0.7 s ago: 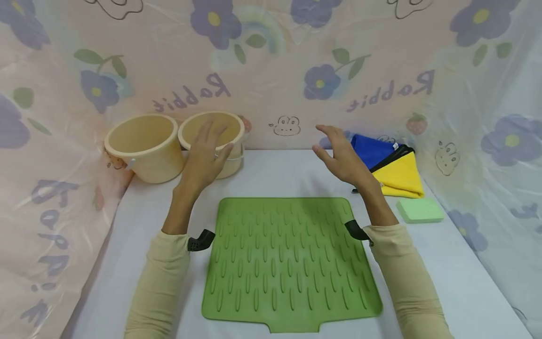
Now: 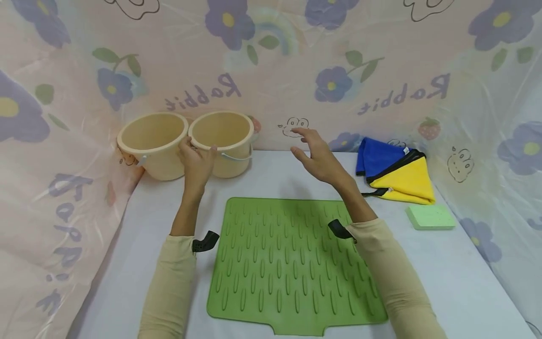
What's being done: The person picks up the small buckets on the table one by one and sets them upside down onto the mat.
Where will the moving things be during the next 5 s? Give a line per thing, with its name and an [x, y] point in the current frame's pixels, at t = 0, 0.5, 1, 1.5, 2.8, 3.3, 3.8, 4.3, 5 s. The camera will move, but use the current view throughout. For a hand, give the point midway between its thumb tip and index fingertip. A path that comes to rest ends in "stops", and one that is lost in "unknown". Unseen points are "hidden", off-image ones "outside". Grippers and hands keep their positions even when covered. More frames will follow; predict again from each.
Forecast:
beige plastic bucket with handle: [224, 144] [223, 144] [224, 144] [235, 146] [276, 144] [276, 147] [268, 152] [266, 153] [272, 156]
left hand: [204, 140] [204, 140] [214, 145] [221, 144] [244, 137] [240, 137] [231, 138] [230, 136] [236, 152]
right hand: [294, 138] [273, 136] [275, 136] [279, 135] [309, 114] [309, 126] [306, 133] [304, 136] [311, 142]

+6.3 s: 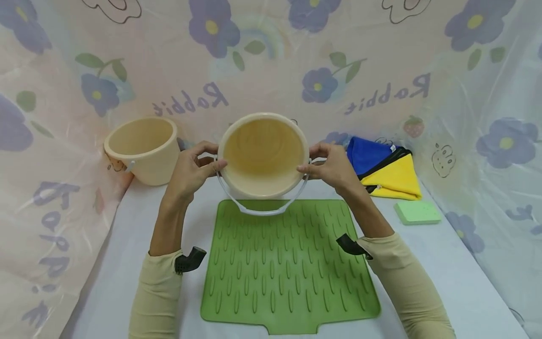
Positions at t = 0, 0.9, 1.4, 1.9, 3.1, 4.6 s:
beige plastic bucket with handle: [263, 155] [260, 145] [264, 138] [263, 133] stops

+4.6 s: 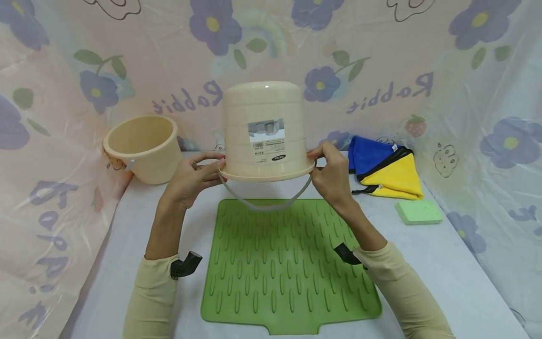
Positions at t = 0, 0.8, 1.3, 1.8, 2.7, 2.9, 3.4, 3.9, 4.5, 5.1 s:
beige plastic bucket with handle: [265, 132] [260, 137] [262, 144] [260, 149] [266, 164] [265, 168] [275, 176] [297, 184] [319, 196] [330, 208]
left hand: [226, 160] [218, 157] [218, 159] [220, 163] [225, 171] [226, 173] [236, 180] [258, 186] [281, 204] [292, 217]
right hand: [312, 159] [302, 162] [308, 158] [303, 160] [303, 176] [303, 178] [312, 186] [331, 194] [351, 203] [360, 216]

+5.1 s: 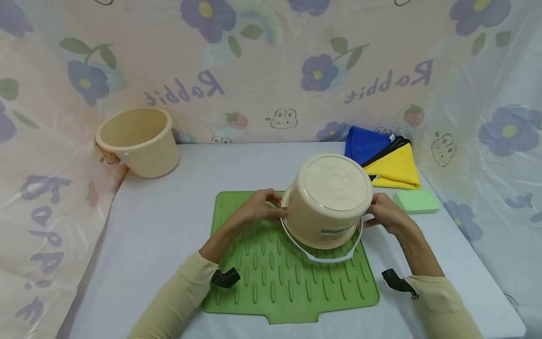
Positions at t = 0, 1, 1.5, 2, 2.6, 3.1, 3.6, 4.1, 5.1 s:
beige plastic bucket with handle: [328, 201] [328, 216] [326, 217] stops
left hand: [289, 210] [291, 220] [288, 227] [288, 229] [288, 208] [258, 186] [226, 174] [214, 174] [212, 176]

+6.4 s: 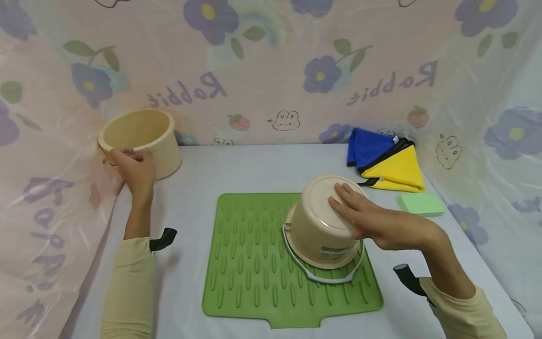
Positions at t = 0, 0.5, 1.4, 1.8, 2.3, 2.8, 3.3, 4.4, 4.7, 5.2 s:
beige plastic bucket with handle: [142, 142] [142, 143] [139, 145] [153, 151] [174, 162] [177, 165] [177, 165] [189, 148] [196, 155] [217, 175]
left hand: [137, 150] [116, 145] [112, 147] [113, 150] [141, 158] [146, 165] [154, 162] [141, 123] [147, 122] [171, 125]
right hand: [344, 217] [344, 217] [345, 216] [345, 217] [345, 217] [344, 217] [345, 217] [343, 219] [335, 212] [314, 190]

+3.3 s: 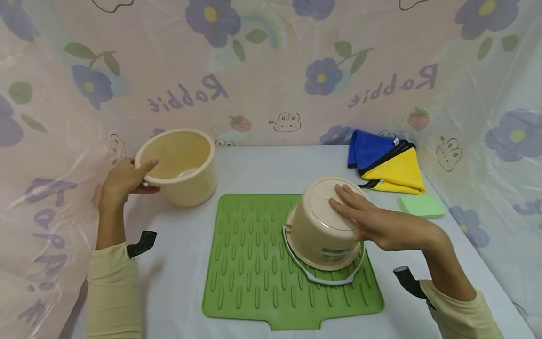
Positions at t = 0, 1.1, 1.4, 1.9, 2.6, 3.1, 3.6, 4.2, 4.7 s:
beige plastic bucket with handle: [179, 167] [192, 150] [198, 157] [219, 176] [238, 182] [247, 169] [250, 144] [248, 121] [251, 105]
left hand: [156, 164] [143, 125] [149, 124] [173, 127] [185, 132] [190, 139] [197, 154] [184, 156] [199, 144]
right hand: [345, 219] [343, 221] [336, 214] [315, 192] [307, 157] [306, 148] [314, 158] [317, 165] [324, 154]

